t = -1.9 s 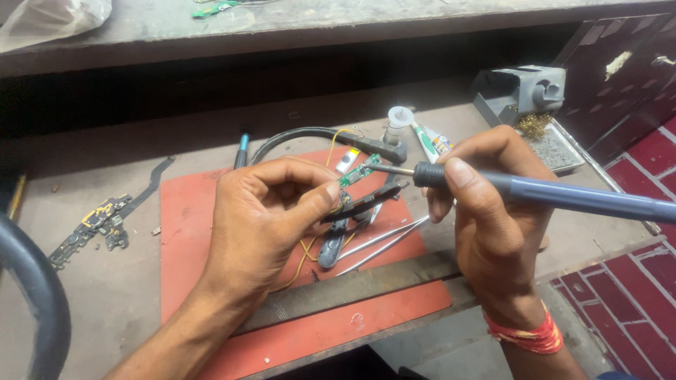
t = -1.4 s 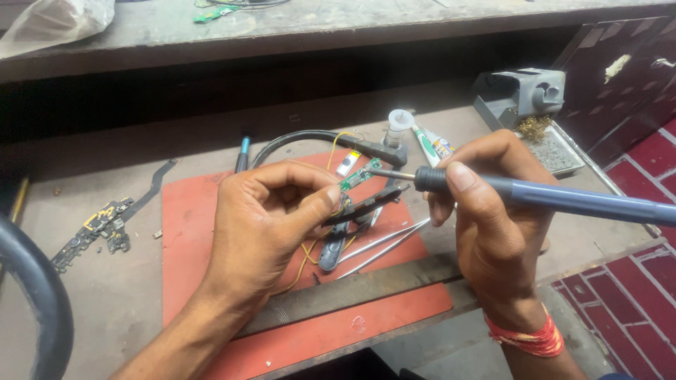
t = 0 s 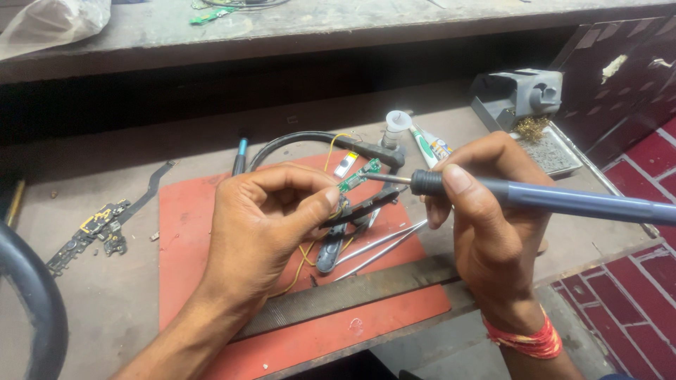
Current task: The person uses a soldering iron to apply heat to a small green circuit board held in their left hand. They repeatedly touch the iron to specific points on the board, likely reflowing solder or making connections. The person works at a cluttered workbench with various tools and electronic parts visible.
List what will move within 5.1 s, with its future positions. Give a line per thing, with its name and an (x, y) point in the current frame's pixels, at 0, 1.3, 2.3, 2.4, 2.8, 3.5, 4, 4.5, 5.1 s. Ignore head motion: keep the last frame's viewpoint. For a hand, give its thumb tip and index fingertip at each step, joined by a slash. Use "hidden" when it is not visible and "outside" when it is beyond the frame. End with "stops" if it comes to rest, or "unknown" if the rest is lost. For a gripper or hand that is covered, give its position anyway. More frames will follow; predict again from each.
blue-handled soldering iron: (539, 197) (523, 201) (516, 209) stops
right hand: (457, 175)/(452, 184) (441, 186)/(435, 182) (438, 194)/(431, 179) (436, 194)/(430, 180) (435, 194)/(429, 181) (436, 193)/(429, 181) (435, 194)/(428, 183) (445, 193)/(437, 180) (439, 195)/(434, 180)

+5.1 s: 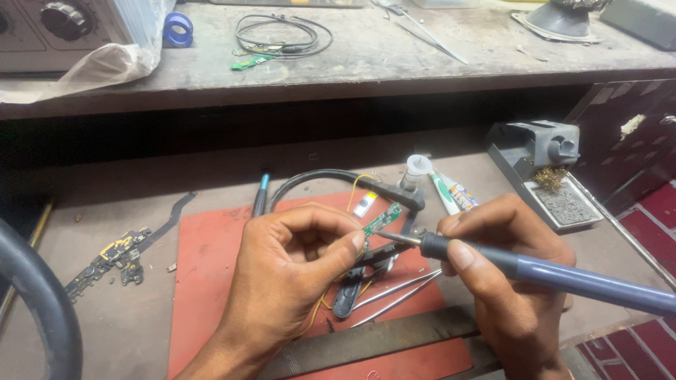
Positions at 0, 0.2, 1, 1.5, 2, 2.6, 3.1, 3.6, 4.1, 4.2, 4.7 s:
blue-handled soldering iron: (544, 273) (539, 274) (533, 283) (541, 281) (536, 283) (552, 286) (509, 271) (515, 268) (516, 264) (517, 263) (527, 260)
small green circuit board: (382, 220) (383, 219) (378, 220) (381, 219) (382, 219) (383, 219) (397, 247) (401, 242) stops
left hand: (360, 241)/(366, 236) (361, 243)/(366, 236) (359, 243)/(365, 238) (361, 243)/(364, 236) (362, 243)/(366, 237) (362, 244)/(367, 239) (373, 258)/(380, 256) (370, 249)/(377, 247) (385, 261)/(380, 217) (381, 262)/(378, 224) (378, 262)/(384, 244)
right hand: (463, 249)/(457, 232) (457, 251)/(453, 236) (449, 257)/(447, 241) (457, 255)/(455, 237) (453, 256)/(452, 239) (478, 250)/(472, 230) (424, 232)/(433, 199) (433, 227)/(442, 197) (433, 228)/(445, 193) (432, 229)/(445, 191) (459, 207)/(451, 187)

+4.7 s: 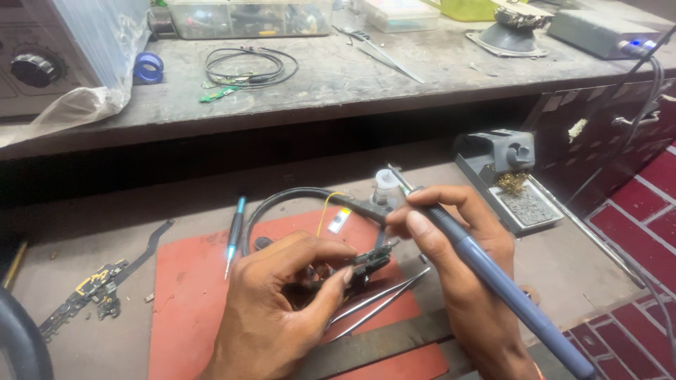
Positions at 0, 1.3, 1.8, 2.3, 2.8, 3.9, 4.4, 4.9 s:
blue-handled soldering iron: (482, 266) (580, 239) (564, 240) (554, 240) (534, 239) hidden (526, 254) (526, 254)
left hand: (348, 278)/(352, 261) (346, 282)/(356, 260) (349, 282)/(357, 264) (348, 282)/(358, 263) (348, 282)/(356, 260) (347, 284)/(361, 258) (347, 271)/(357, 251) (252, 238)/(277, 236)
right hand: (418, 220)/(411, 202) (576, 202)/(517, 179) (555, 210)/(502, 190) (550, 211)/(497, 201) (530, 214)/(529, 190) (494, 211)/(484, 194) (378, 274)/(368, 238) (381, 272)/(371, 242)

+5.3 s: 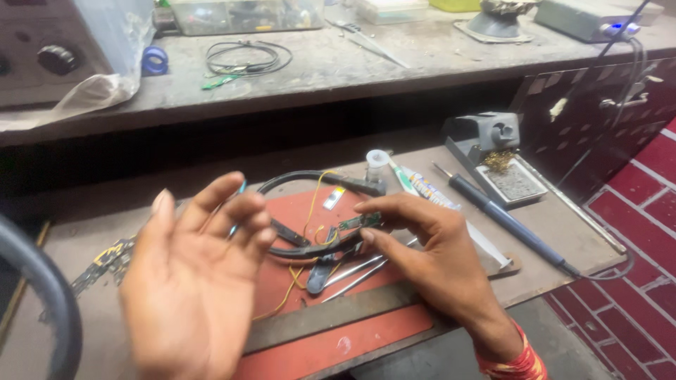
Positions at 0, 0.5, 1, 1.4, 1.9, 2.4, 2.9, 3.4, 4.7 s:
small green circuit board: (360, 222) (358, 228) (359, 227) (358, 224) (359, 226) (355, 230) (345, 227) (346, 214) (345, 223)
left hand: (159, 200)/(231, 184) (193, 156)/(257, 141) (154, 153)/(212, 125) (173, 153)/(222, 136) (316, 209)/(318, 200) (332, 264)/(329, 211) (323, 249)/(327, 219) (310, 239)/(318, 208) (281, 205)/(292, 199)
right hand: (369, 239)/(360, 211) (366, 241)/(359, 215) (367, 241)/(357, 216) (368, 240)/(355, 212) (371, 240)/(359, 216) (371, 240)/(359, 218) (359, 235)/(344, 211) (362, 230)/(348, 207) (353, 240)/(341, 210)

